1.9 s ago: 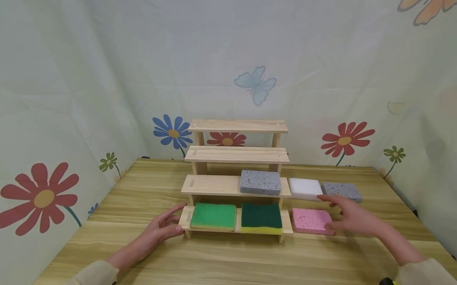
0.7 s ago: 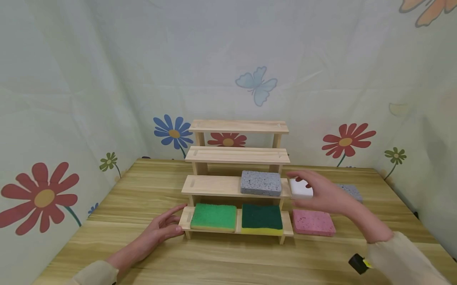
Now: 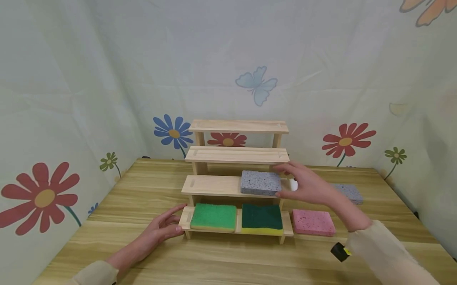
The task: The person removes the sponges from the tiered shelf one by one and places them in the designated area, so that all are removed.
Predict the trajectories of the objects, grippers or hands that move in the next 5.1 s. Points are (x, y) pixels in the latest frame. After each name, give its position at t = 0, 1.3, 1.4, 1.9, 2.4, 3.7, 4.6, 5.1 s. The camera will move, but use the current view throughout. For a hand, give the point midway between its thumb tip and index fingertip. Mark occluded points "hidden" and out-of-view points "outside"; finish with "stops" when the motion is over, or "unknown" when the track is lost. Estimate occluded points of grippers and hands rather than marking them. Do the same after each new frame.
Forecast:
gray speckled sponge: (261, 182) (260, 183) (260, 183) (260, 184) (261, 185) (267, 187) (295, 189) (313, 192)
right hand: (269, 181) (263, 183) (263, 183) (263, 183) (264, 183) (268, 186) (296, 190) (313, 193)

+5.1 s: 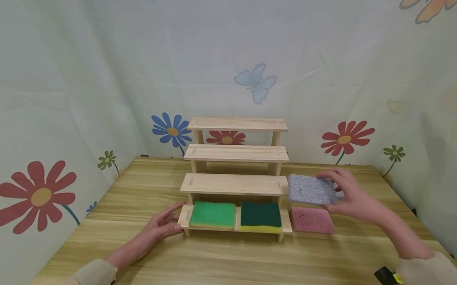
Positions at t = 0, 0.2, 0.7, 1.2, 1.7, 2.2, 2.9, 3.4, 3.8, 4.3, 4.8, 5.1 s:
gray speckled sponge: (312, 190) (323, 191) (339, 193) (347, 199) (356, 206) (361, 209) (361, 217) (360, 222) (360, 223) (360, 223) (359, 224) (357, 225)
right hand: (312, 191) (321, 192) (335, 194) (344, 200) (352, 204) (356, 207) (356, 215) (354, 220) stops

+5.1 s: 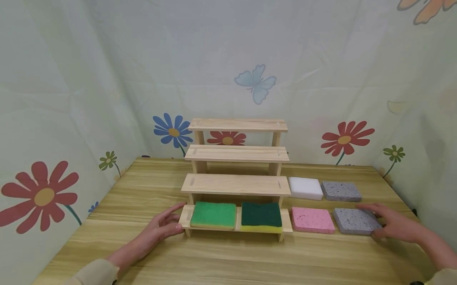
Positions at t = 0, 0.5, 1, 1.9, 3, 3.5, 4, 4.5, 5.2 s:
right hand: (355, 219) (354, 214) (343, 203) (300, 192) (238, 199) (223, 206) (216, 211) stops

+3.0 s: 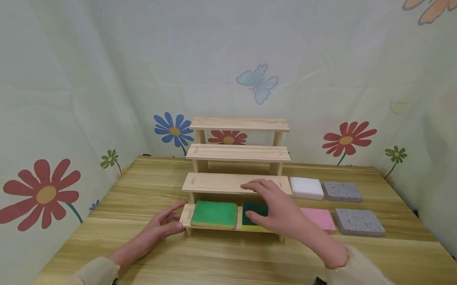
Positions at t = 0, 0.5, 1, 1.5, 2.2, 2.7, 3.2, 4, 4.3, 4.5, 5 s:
light green and yellow sponge: (215, 214) (215, 214) (215, 214) (215, 214) (214, 215) (213, 211) (214, 205) (230, 209) (239, 213) (245, 217) (270, 227)
right hand: (239, 199) (224, 206) (216, 210) (218, 212) (218, 213) (217, 210) (220, 204) (235, 209) (244, 212) (250, 217) (273, 226)

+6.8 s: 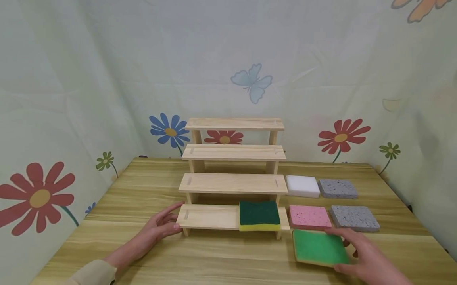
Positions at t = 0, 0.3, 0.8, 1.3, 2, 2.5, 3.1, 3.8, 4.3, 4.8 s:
light green and yellow sponge: (321, 249) (321, 253) (322, 257) stops
right hand: (321, 244) (321, 248) (320, 252) (320, 253) (320, 251) (322, 248) (321, 242) (298, 231) (278, 220) (269, 212)

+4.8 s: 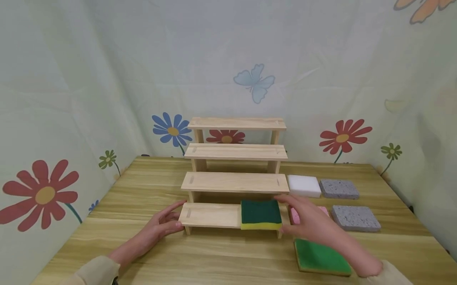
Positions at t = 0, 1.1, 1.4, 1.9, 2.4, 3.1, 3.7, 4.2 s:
dark green and yellow sponge: (261, 214) (261, 215) (262, 216) (273, 218) (296, 219) (336, 227) (361, 232) (374, 244)
right hand: (270, 211) (265, 212) (266, 214) (275, 214) (297, 214) (338, 225) (364, 226) (374, 237)

